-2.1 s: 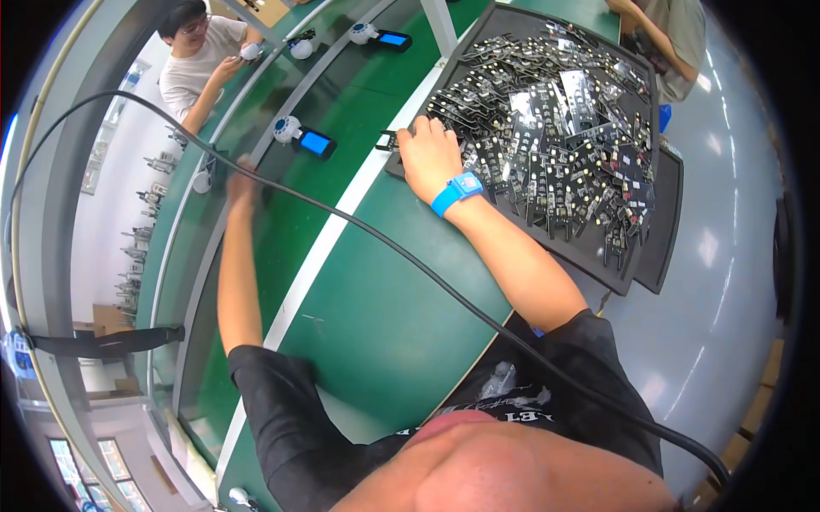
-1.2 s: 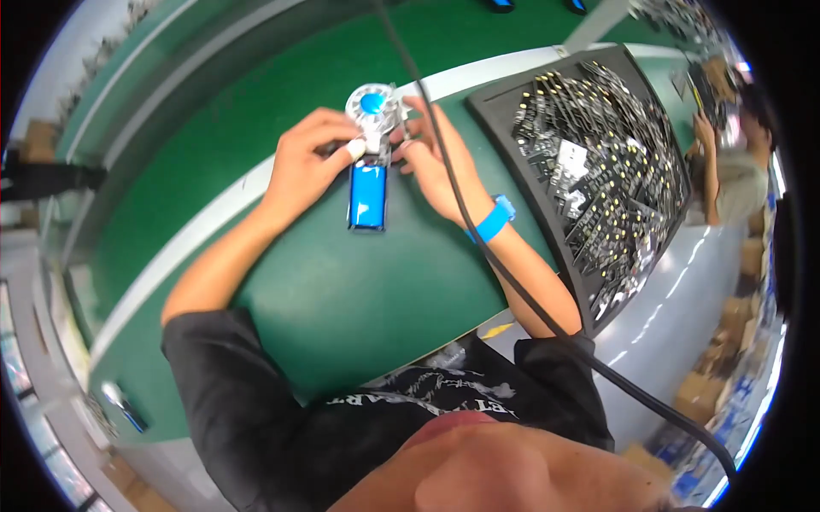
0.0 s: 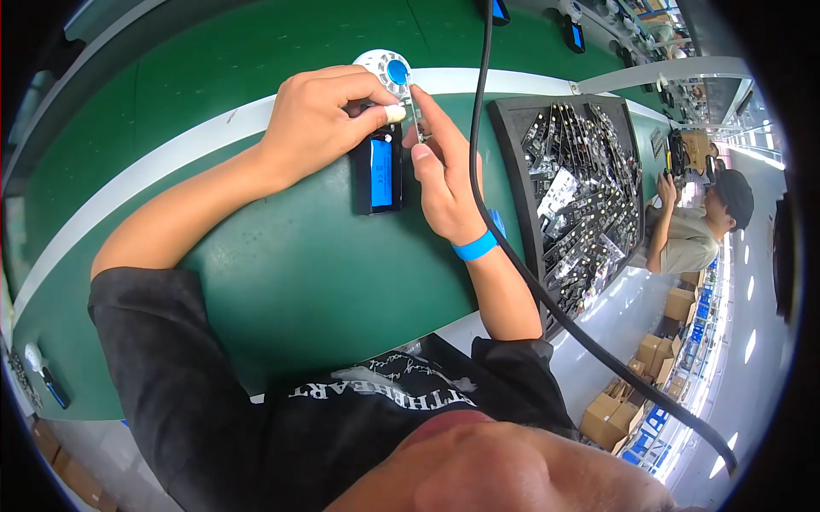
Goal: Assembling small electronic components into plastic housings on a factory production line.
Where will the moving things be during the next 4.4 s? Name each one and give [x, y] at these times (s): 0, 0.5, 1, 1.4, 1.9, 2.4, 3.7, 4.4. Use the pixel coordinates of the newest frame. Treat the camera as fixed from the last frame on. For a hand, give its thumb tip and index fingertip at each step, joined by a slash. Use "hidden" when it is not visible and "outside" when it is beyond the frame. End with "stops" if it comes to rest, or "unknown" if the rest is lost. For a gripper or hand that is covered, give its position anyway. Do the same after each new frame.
handheld fan with white head and blue battery: [381, 133] [430, 134] [407, 121] outside outside outside hidden hidden
handheld fan with white head and blue battery: [601, 44] [601, 44] [601, 44] [601, 44] outside [385, 129] [352, 119] [352, 125]
black forked circuit board: [416, 125] [397, 144] [347, 95] hidden hidden hidden hidden hidden
black forked circuit board: hidden hidden hidden hidden [529, 111] [490, 112] [457, 139] [442, 133]
left hand: [381, 110]/[384, 101] [362, 123]/[368, 111] [340, 51]/[325, 49] outside outside [339, 100]/[346, 87] [347, 91]/[364, 85] [361, 88]/[372, 85]
right hand: [417, 151]/[415, 93] [406, 163]/[393, 108] [512, 123]/[519, 92] [517, 133]/[527, 107] [511, 126]/[522, 109] [478, 141]/[482, 109] [470, 155]/[454, 115] [437, 139]/[436, 98]

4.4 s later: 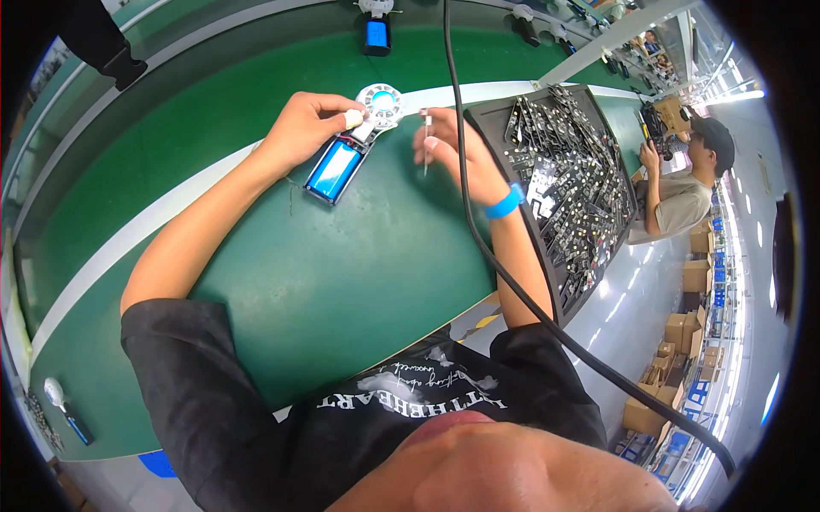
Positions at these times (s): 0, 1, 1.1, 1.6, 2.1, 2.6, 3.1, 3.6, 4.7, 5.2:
handheld fan with white head and blue battery: [354, 142] [352, 139] [349, 142] [345, 149] [349, 153] [373, 171] outside outside hidden hidden
handheld fan with white head and blue battery: [377, 23] [377, 23] [377, 23] [377, 23] [377, 23] [377, 23] [183, 80] [326, 128] [330, 149] [324, 161]
black forked circuit board: [427, 142] [375, 150] [372, 152] [372, 155] [374, 156] [373, 159] hidden hidden hidden hidden
black forked circuit board: hidden hidden hidden hidden hidden hidden [500, 105] [423, 127] [418, 175] [392, 172]
left hand: [355, 116]/[363, 114] [346, 134]/[353, 126] [344, 135]/[350, 126] [347, 140]/[344, 135] [351, 145]/[347, 139] [341, 140]/[344, 131] [210, 42]/[193, 37] [341, 107]/[331, 79] [325, 129]/[333, 124] [331, 145]/[334, 135]
right hand: [424, 148]/[416, 115] [383, 162]/[369, 115] [380, 163]/[368, 115] [378, 167]/[369, 122] [384, 171]/[370, 125] [393, 155]/[377, 124] [499, 121]/[514, 105] [436, 131]/[433, 111] [437, 145]/[426, 132] [403, 187]/[393, 155]

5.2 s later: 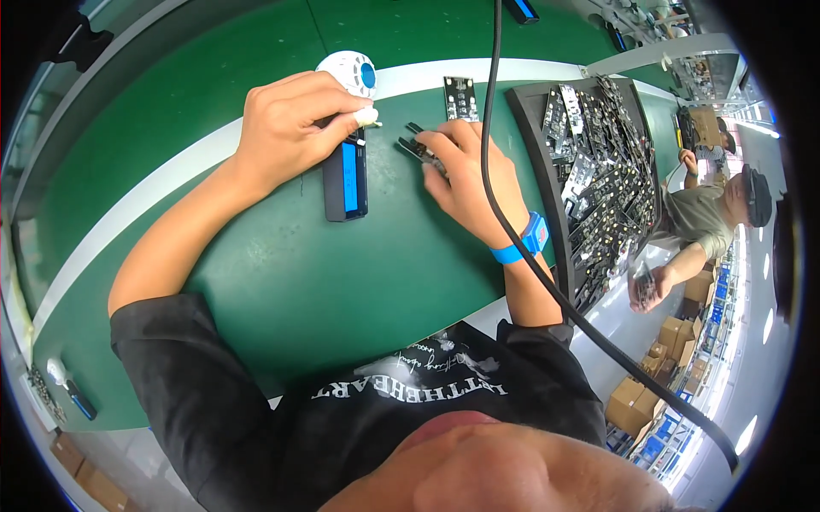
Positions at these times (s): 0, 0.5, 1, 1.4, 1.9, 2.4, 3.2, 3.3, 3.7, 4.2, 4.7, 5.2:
handheld fan with white head and blue battery: [346, 134] [351, 150] [351, 151] [349, 149] [292, 57] outside hidden hidden hidden hidden hidden hidden
handheld fan with white head and blue battery: [579, 4] [579, 4] [579, 4] [579, 4] [579, 4] outside [366, 131] [355, 142] [356, 148] [361, 151] [358, 147] outside
black forked circuit board: [424, 151] [396, 142] [400, 140] [398, 151] [330, 18] hidden hidden hidden hidden hidden hidden hidden
black forked circuit board: [461, 102] [461, 102] [461, 102] [461, 102] [475, 123] [447, 123] [425, 108] [416, 112] [421, 125] [407, 148] [401, 155] outside
left hand: [356, 114]/[360, 103] [370, 126]/[368, 118] [375, 129]/[365, 124] [360, 142]/[354, 134] [276, 20]/[268, 8] [248, 4]/[222, 1] [354, 113]/[368, 103] [355, 121]/[369, 110] [363, 126]/[380, 108] [366, 128]/[370, 122] [357, 141]/[357, 127] outside
right hand: [433, 167]/[426, 130] [396, 150]/[388, 100] [399, 149]/[391, 102] [393, 162]/[378, 118] [482, 133]/[460, 96] [453, 132]/[452, 110] [412, 136]/[413, 95] [411, 137]/[410, 83] [421, 145]/[412, 82] [407, 164]/[395, 101] [402, 169]/[386, 113] [532, 99]/[551, 84]

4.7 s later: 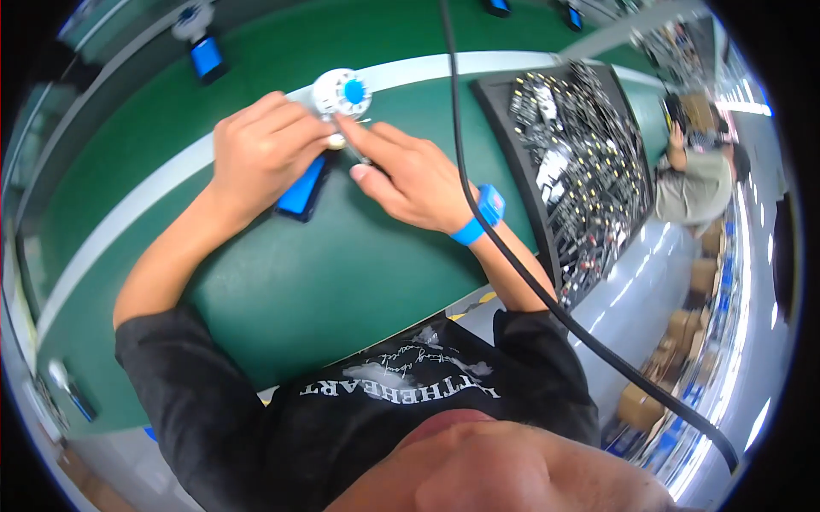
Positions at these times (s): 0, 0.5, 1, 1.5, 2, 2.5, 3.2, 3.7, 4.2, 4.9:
handheld fan with white head and blue battery: [320, 145] [281, 12] outside hidden hidden hidden hidden hidden hidden hidden
handheld fan with white head and blue battery: [200, 42] [200, 42] [195, 63] [334, 93] [340, 109] [355, 114] [340, 118] [332, 142] stops
black forked circuit board: [356, 147] outside hidden hidden hidden hidden hidden hidden hidden hidden
black forked circuit board: hidden hidden [523, 82] [380, 140] [413, 117] [388, 109] [379, 109] [364, 127] [357, 132] [357, 134]
left hand: [325, 141]/[323, 128] outside [197, 42]/[179, 31] [302, 109]/[295, 71] [322, 130]/[325, 104] [333, 122]/[342, 102] [325, 114]/[344, 103] [341, 131]/[344, 114] [335, 137]/[336, 122] [338, 140]/[336, 125]
right hand: [368, 164]/[350, 113] [503, 91]/[521, 75] [525, 97]/[533, 77] [439, 123]/[428, 104] [413, 141]/[407, 103] [387, 130]/[381, 81] [381, 130]/[374, 81] [373, 140]/[358, 92] [368, 142]/[350, 99] [368, 147]/[346, 109]

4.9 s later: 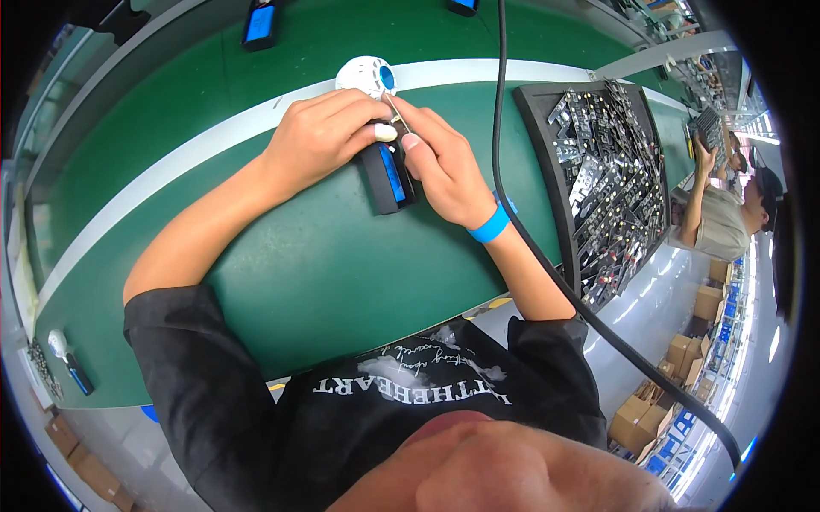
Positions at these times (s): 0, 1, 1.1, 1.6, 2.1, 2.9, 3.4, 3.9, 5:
handheld fan with white head and blue battery: [381, 134] [359, 70] outside outside hidden hidden hidden hidden hidden
handheld fan with white head and blue battery: [261, 19] [261, 19] [261, 19] [245, 34] [397, 143] [386, 124] [379, 135] [376, 134] outside
black forked circuit board: [401, 125] [387, 76] hidden hidden hidden hidden hidden hidden hidden
black forked circuit board: hidden hidden hidden hidden [476, 130] [441, 134] [411, 140] [408, 139] hidden
left hand: [379, 130]/[380, 114] [353, 28]/[348, 26] outside [232, 26]/[220, 4] [380, 142]/[383, 110] [380, 113]/[390, 99] [380, 118]/[387, 108] [380, 117]/[378, 112] [373, 133]/[383, 114]
right hand: [410, 140]/[391, 99] [524, 105]/[527, 68] [535, 116]/[538, 81] [550, 122]/[547, 98] [484, 100]/[482, 92] [442, 146]/[449, 99] [416, 136]/[405, 96] [414, 138]/[399, 101] [387, 167]/[361, 148]

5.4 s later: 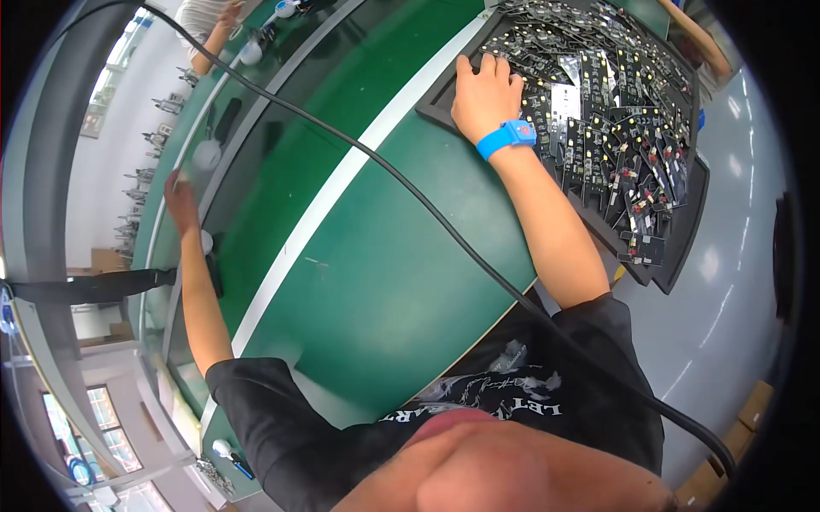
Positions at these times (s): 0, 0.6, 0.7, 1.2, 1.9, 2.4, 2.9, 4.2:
handheld fan with white head and blue battery: [215, 138] [215, 111] [215, 111] [215, 111] hidden hidden hidden hidden
handheld fan with white head and blue battery: [210, 260] [242, 249] [261, 244] [291, 261] [289, 271] [281, 271] [287, 283] [294, 287]
black forked circuit board: hidden [387, 127] [360, 200] [376, 203] [400, 214] [363, 218] [354, 226] [358, 223]
left hand: [182, 176]/[181, 170] [248, 224]/[223, 208] [282, 209]/[254, 185] [318, 228]/[311, 211] [331, 240]/[334, 231] [325, 227]/[324, 220] [334, 233]/[328, 231] [344, 236]/[335, 239]
right hand: [464, 88]/[463, 61] [390, 131]/[380, 123] [379, 185]/[366, 180] [383, 217]/[377, 191] [410, 219]/[395, 205] [367, 224]/[345, 207] [361, 232]/[332, 202] [374, 244]/[335, 205]

